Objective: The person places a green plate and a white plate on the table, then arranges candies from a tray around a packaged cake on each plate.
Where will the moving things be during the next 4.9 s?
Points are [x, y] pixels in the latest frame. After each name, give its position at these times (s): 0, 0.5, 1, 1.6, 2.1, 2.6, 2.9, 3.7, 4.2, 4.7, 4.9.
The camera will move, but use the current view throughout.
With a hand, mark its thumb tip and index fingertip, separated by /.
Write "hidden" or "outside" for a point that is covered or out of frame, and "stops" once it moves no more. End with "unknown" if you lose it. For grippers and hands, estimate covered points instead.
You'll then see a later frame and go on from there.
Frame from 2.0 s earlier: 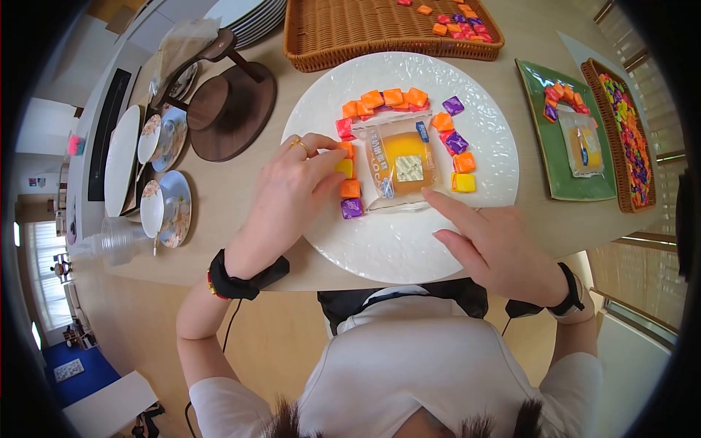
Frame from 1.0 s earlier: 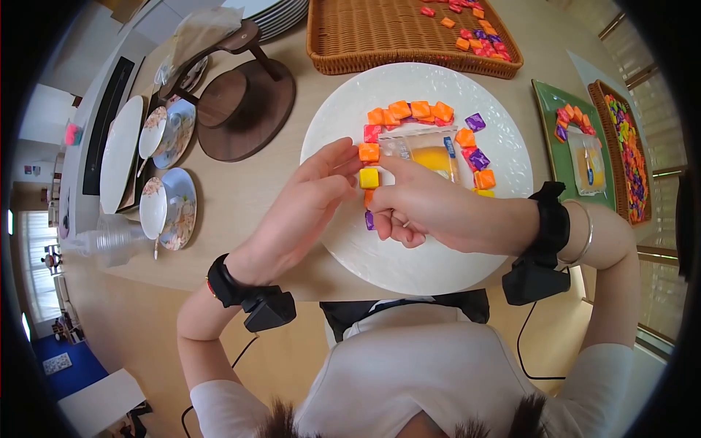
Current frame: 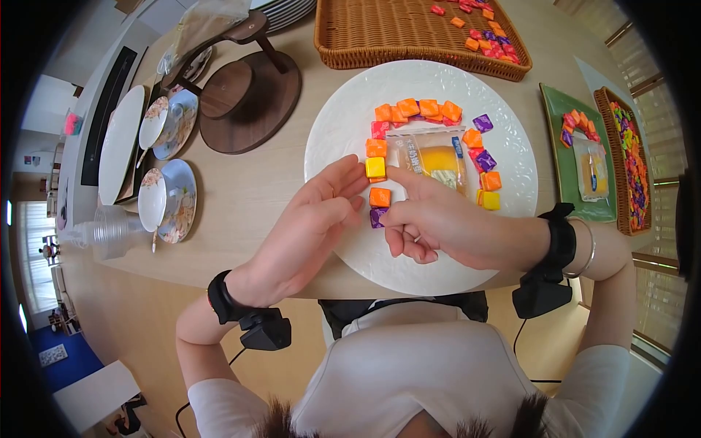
packaged cake: [433, 164] [433, 164] [433, 164] [433, 164] [433, 164] [433, 164] [433, 164] [440, 172] [435, 178] stops
left hand: [355, 217]/[361, 163] [356, 248]/[366, 188] [358, 273]/[361, 206] [359, 255]/[361, 196] [366, 206]/[365, 167] [357, 157]/[367, 146] [323, 169]/[337, 146] [396, 248]/[426, 217] [399, 247]/[429, 213] [404, 230]/[437, 206] [383, 231]/[414, 204]
right hand: [390, 225]/[378, 187] [392, 248]/[380, 207] [398, 260]/[391, 218] [392, 253]/[385, 209] [385, 230]/[378, 184] [374, 208]/[376, 167] [421, 228]/[397, 181] [470, 126]/[472, 122] [481, 111]/[480, 104] [496, 130]/[490, 116] [496, 127]/[492, 114]

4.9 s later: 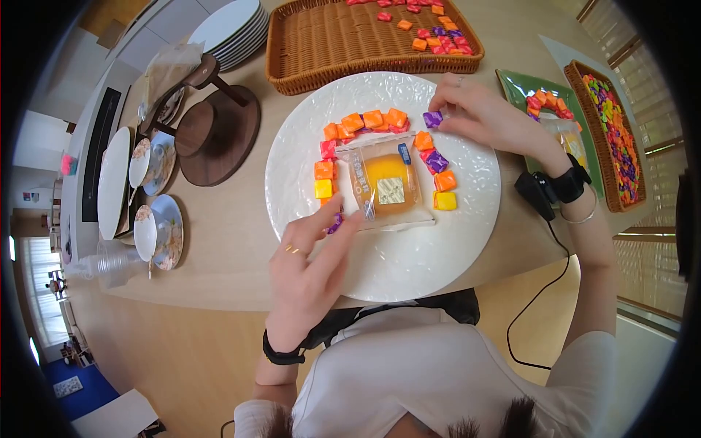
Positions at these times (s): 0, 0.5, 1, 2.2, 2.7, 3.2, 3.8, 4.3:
purple candy: [433, 118] [426, 140] [426, 140] [419, 138] [418, 126] stops
left hand: [335, 244]/[355, 216] [272, 273]/[266, 254] [267, 275]/[259, 255] [267, 274]/[265, 256] [268, 273]/[268, 256] unknown
right hand: [445, 125]/[440, 112] [442, 140]/[429, 125] [441, 133]/[430, 127] [416, 142]/[416, 112] [425, 134]/[419, 100] [440, 128]/[432, 102] [432, 168]/[438, 142] [435, 159]/[436, 138]

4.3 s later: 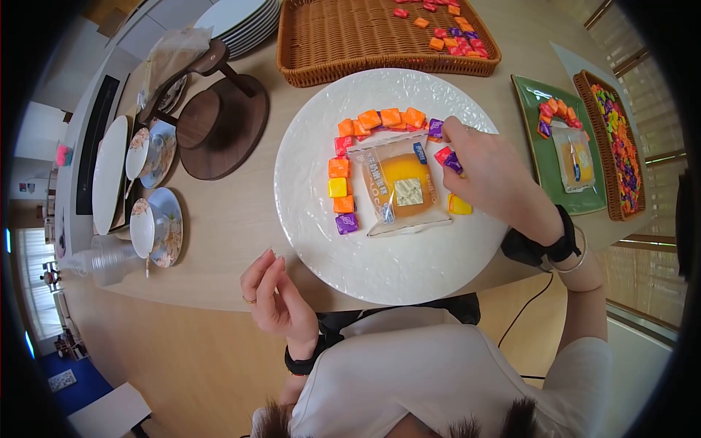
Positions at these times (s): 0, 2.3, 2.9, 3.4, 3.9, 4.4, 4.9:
purple candy: [453, 162] [455, 148] [446, 155] [445, 153] [452, 143] stops
orange candy: [460, 186] [460, 186] [460, 186] [460, 186] [460, 186] [460, 186] [458, 172]
right hand: [452, 163]/[455, 140] [449, 160]/[442, 144] [447, 165]/[443, 148] [439, 160]/[455, 137] [447, 150]/[456, 126] [473, 218]/[466, 174] [465, 206]/[452, 183]

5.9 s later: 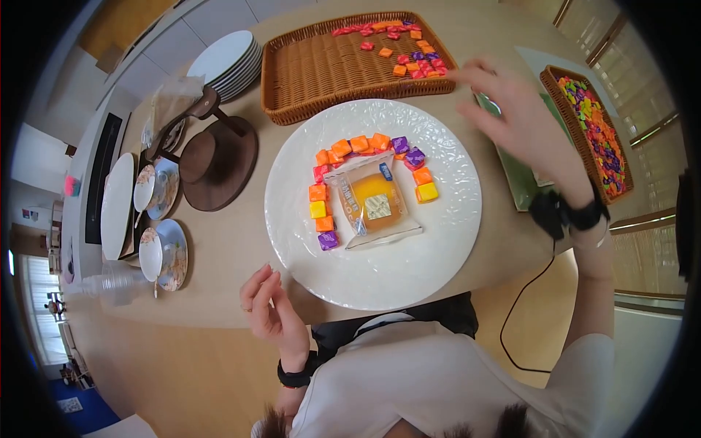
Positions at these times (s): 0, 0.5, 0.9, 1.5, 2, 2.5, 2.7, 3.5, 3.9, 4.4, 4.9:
purple candy: hidden hidden [404, 63] [400, 73] [397, 73] [397, 113] [396, 131] [387, 260] [380, 250] stops
red candy: hidden hidden hidden hidden hidden hidden hidden [365, 76] [367, 154] [367, 259] [364, 257]
left hand: [271, 287]/[272, 273] [267, 203]/[287, 158] [378, 72]/[377, 44] [384, 88]/[387, 70] [384, 83]/[385, 68] [396, 80]/[390, 69] [398, 80]/[394, 68] [372, 86]/[366, 66] [366, 293]/[375, 276] [359, 292]/[366, 272] [357, 293]/[363, 270]
right hand: [460, 110]/[449, 76] [415, 83]/[407, 52] [412, 83]/[400, 60] [405, 80]/[401, 69] [400, 77]/[395, 69] [408, 51]/[402, 42] [424, 53]/[418, 41] [407, 283]/[398, 277] [428, 277]/[407, 271] [431, 270]/[422, 256] [412, 279]/[405, 263]

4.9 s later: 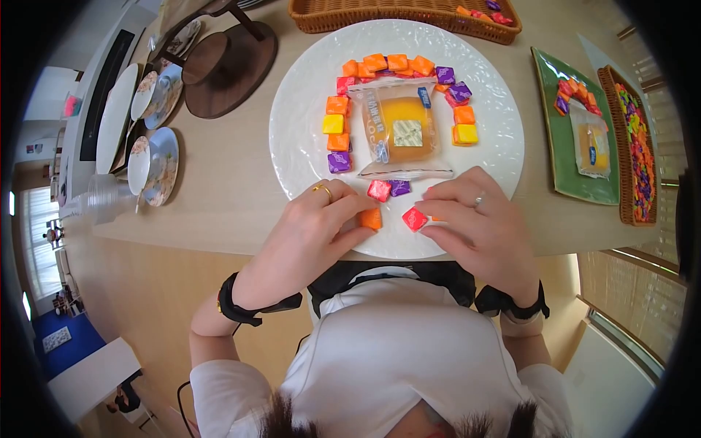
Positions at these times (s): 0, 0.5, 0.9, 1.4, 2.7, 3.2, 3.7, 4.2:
purple candy: [400, 187] [400, 187] [400, 187] [400, 187] [376, 208] [378, 205] [368, 197] [359, 197]
red candy: [414, 219] [414, 219] [414, 219] [407, 218] hidden [406, 212] [385, 207] [367, 198]
red candy: [379, 191] [350, 193] hidden hidden hidden hidden hidden hidden
orange candy: [370, 219] [337, 207] [347, 193] [346, 186] stops
left hand: [361, 233]/[374, 206] [332, 223]/[331, 203] [340, 206]/[344, 191] [337, 202]/[344, 186] [338, 220]/[342, 206] [350, 222]/[370, 203] [338, 223]/[352, 203] [339, 227]/[351, 211]
right hand: [431, 230]/[429, 209] [393, 226]/[370, 202] [432, 218]/[415, 194] [418, 224]/[416, 212] [405, 220]/[393, 203] [423, 228]/[416, 216] [404, 222]/[389, 200] [387, 218]/[375, 198]

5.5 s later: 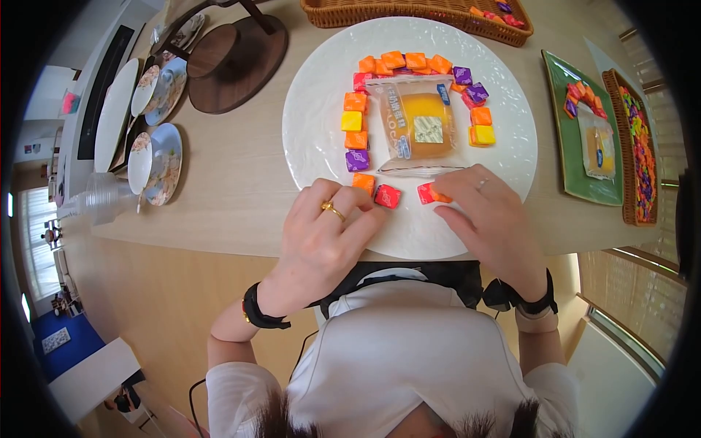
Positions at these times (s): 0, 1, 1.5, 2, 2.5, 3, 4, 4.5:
packaged cake: [419, 122] [419, 122] [419, 122] [419, 122] [422, 129] [427, 137] stops
red candy: [427, 194] [404, 204] [400, 203] hidden hidden hidden hidden hidden
orange candy: [440, 193] [416, 205] stops
bunch of orange candies: [404, 60] [404, 60] [404, 60] [404, 60] [404, 60] [393, 58] [392, 68] [398, 64]
left hand: [368, 222]/[376, 213] [368, 224]/[384, 205] [373, 213]/[383, 195] [344, 170]/[340, 113] [353, 73]/[362, 55] [367, 74]/[373, 62] [353, 56]/[350, 51] [360, 65]/[362, 60]
right hand: [446, 210]/[446, 193] [421, 218]/[418, 197] [417, 216]/[417, 195] [474, 195]/[474, 159] [433, 115]/[414, 98] [422, 62]/[410, 56] [391, 67]/[376, 61] [394, 66]/[378, 51]

